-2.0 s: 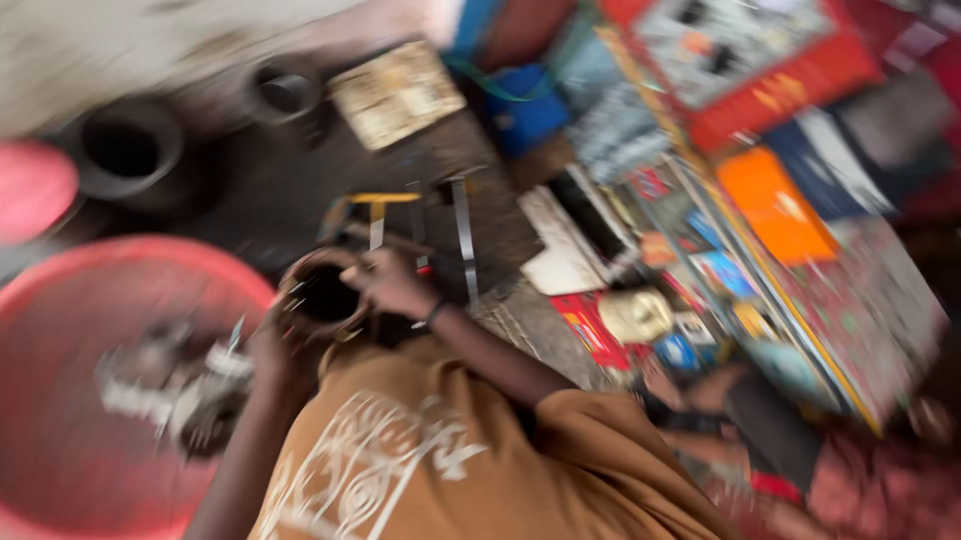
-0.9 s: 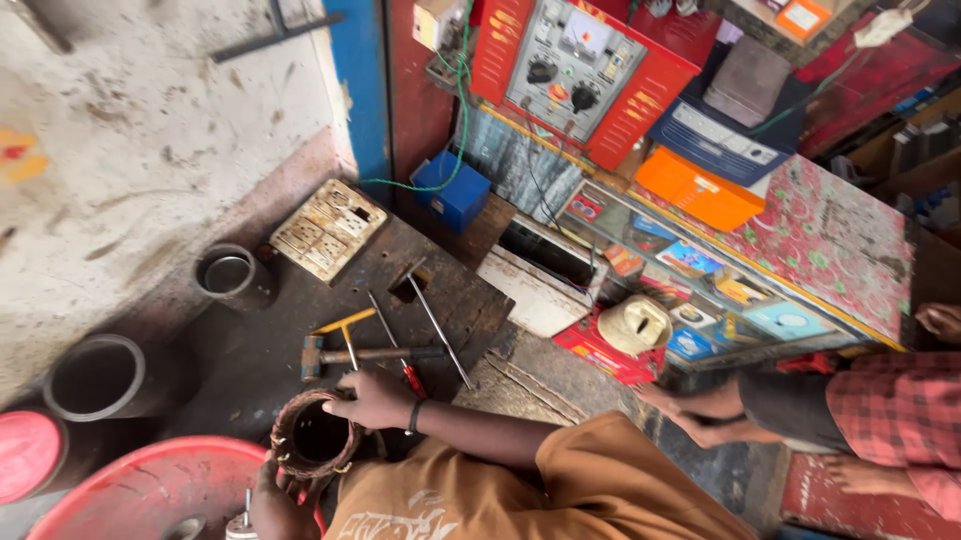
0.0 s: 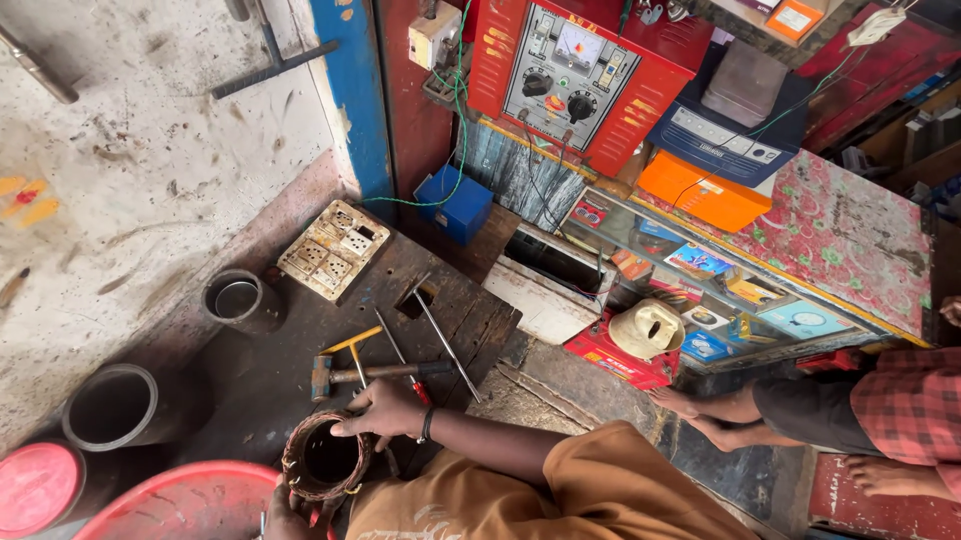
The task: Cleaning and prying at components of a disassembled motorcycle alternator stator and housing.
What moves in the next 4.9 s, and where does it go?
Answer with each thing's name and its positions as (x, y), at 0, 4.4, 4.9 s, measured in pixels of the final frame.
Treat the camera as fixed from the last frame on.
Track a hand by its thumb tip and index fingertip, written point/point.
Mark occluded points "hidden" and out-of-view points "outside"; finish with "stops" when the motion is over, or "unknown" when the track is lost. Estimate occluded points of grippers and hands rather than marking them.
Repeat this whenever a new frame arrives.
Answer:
right hand: (335, 432)/(344, 420) (354, 476)/(354, 474) (362, 469)/(356, 469)

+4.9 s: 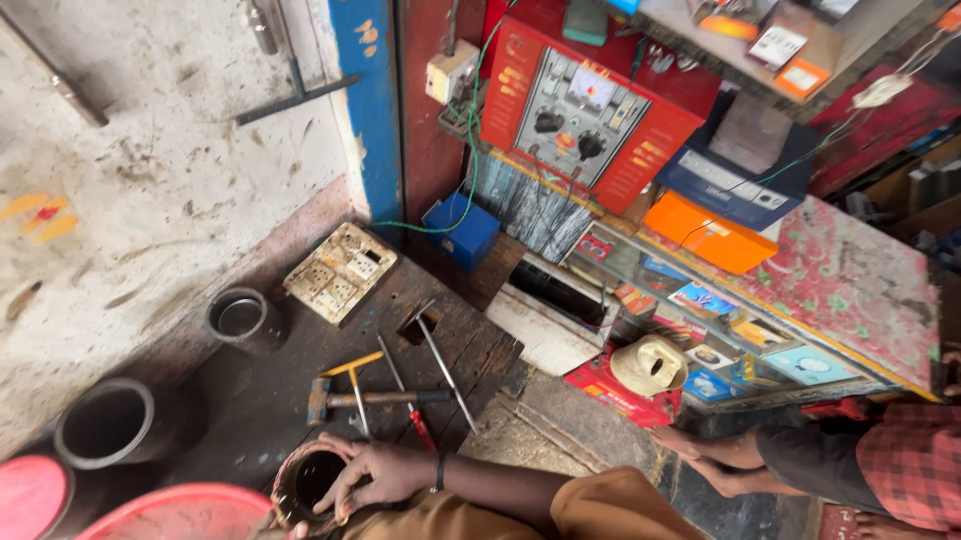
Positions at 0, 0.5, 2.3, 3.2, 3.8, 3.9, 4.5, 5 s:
copper-wound stator ring: (315, 483) (311, 478) (343, 455) (339, 433) (368, 439) stops
right hand: (345, 514)/(339, 514) (339, 508)/(338, 512) (321, 494)/(333, 496) (324, 481)/(334, 469) (357, 484)/(375, 475) (361, 478)/(377, 466) (363, 472)/(368, 463) (360, 487)/(363, 474)

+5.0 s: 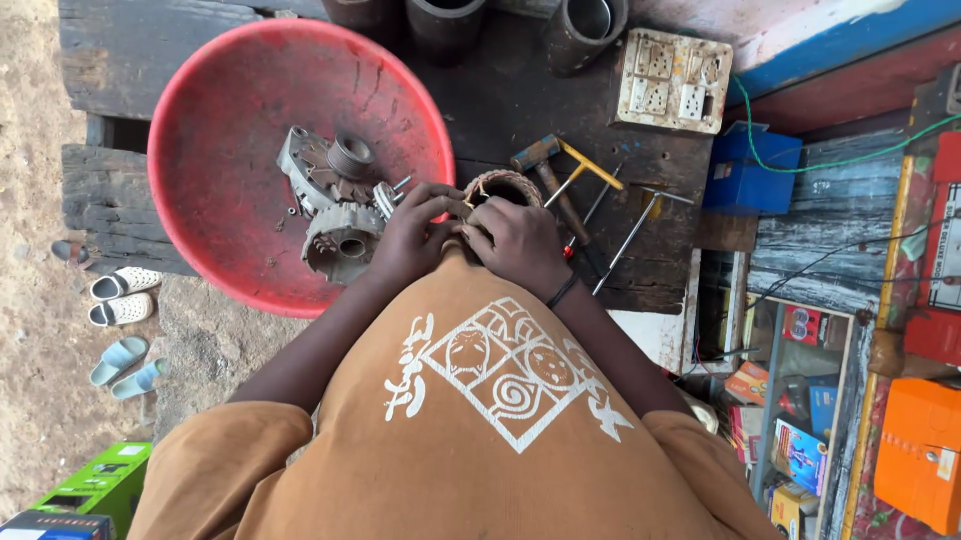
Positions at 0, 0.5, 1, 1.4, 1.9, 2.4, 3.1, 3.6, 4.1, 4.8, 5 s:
right hand: (460, 230)/(473, 225) (455, 233)/(478, 234) (468, 238)/(478, 233) (474, 215)/(489, 241) (469, 233)/(488, 238) (482, 243)/(486, 244) (474, 234)/(487, 237) (494, 225)/(501, 226) (475, 231)/(479, 226) (466, 227)/(489, 233) (465, 234)/(489, 232)

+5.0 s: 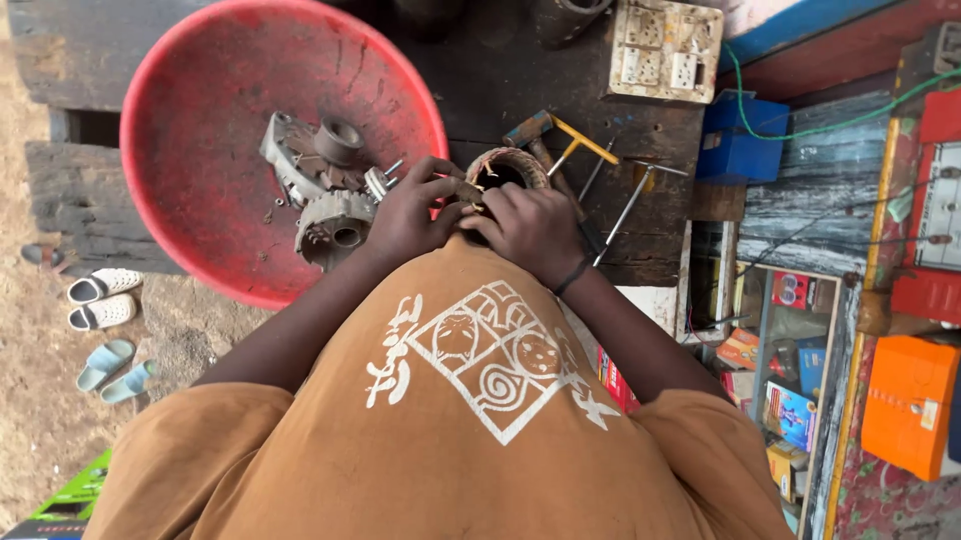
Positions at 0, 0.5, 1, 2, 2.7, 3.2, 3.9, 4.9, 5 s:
left hand: (463, 211)/(469, 191) (465, 210)/(466, 190) (466, 208)/(465, 188) (469, 211)/(473, 192) (469, 209)/(470, 192) (471, 216)/(467, 189) (468, 212)/(467, 196) (471, 210)/(453, 207) (470, 211)/(452, 209)
right hand: (467, 215)/(492, 213) (470, 214)/(483, 213) (469, 202)/(488, 211) (486, 212)/(485, 202) (482, 207)/(485, 203) (496, 207)/(501, 204) (523, 195)/(521, 182) (489, 200)/(490, 197) (487, 201)/(487, 198)

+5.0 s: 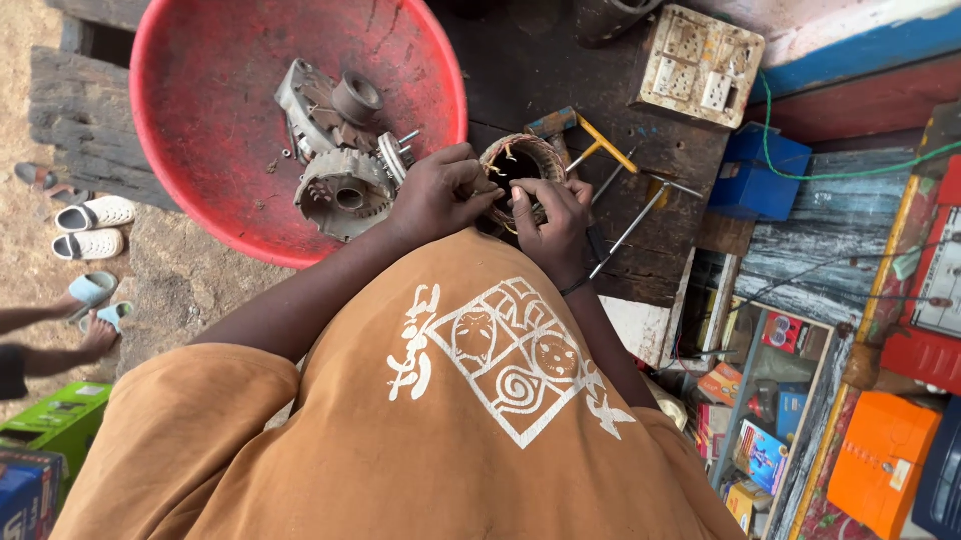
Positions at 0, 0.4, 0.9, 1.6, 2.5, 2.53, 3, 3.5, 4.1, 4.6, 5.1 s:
copper-wound stator ring: (521, 175) (540, 171) (541, 170) (523, 178) (515, 179) (515, 180) (519, 177) (510, 182) stops
left hand: (496, 199)/(478, 194) (479, 211)/(491, 199) (482, 214)/(479, 202) (497, 201)/(488, 181) (493, 201)/(495, 188) (493, 200)/(495, 188) (484, 192)/(484, 178) (376, 227)/(374, 227) (227, 358)/(185, 339) (206, 312)/(211, 308) (217, 367)/(209, 362)
right hand: (514, 192)/(514, 190) (509, 197)/(505, 193) (508, 200)/(505, 195) (518, 189)/(520, 188) (519, 190)/(519, 188) (518, 190)/(518, 188) (579, 179)/(574, 172) (601, 181)/(584, 171) (531, 263)/(513, 266) (408, 297)/(401, 294) (418, 352)/(418, 353)

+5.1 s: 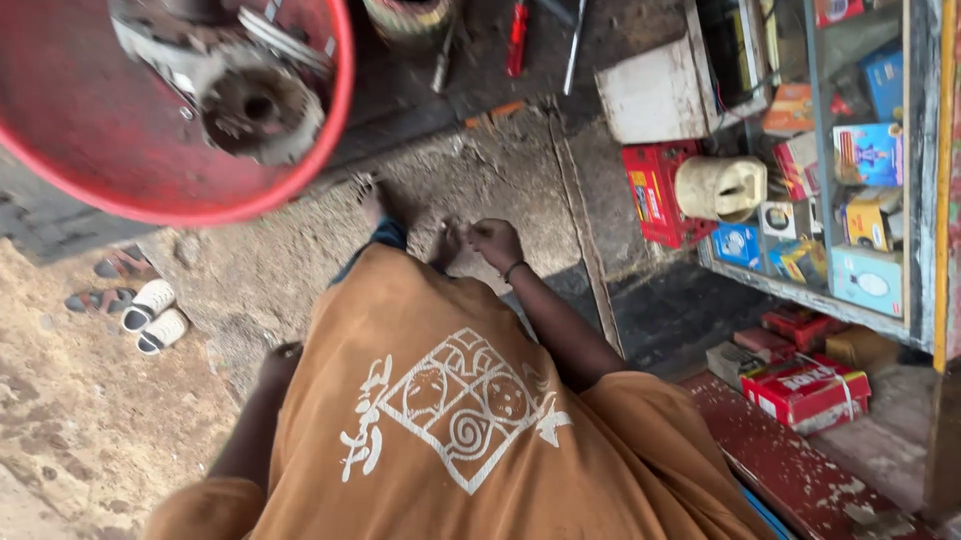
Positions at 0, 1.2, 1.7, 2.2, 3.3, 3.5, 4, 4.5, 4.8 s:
wooden tool drawer: hidden (354, 175) (332, 149) (331, 143) (315, 157) (312, 175) stops
thin metal blade tool: hidden hidden hidden hidden hidden hidden hidden (407, 138) (473, 142)
left hand: (308, 341)/(301, 341) (346, 469)/(351, 468) (246, 455)/(251, 452) (237, 505)/(242, 502) (230, 381)/(234, 384) (204, 380)/(211, 381) (219, 373)/(226, 372) (214, 367)/(217, 368) (211, 286)/(218, 289)
right hand: (468, 232)/(469, 234) (349, 194)/(329, 144) (339, 179)/(334, 128) (363, 142)/(362, 133) (384, 233)/(399, 227) (368, 203)/(379, 199) (374, 128)/(391, 138) (407, 134)/(419, 141) (492, 115)/(486, 121)

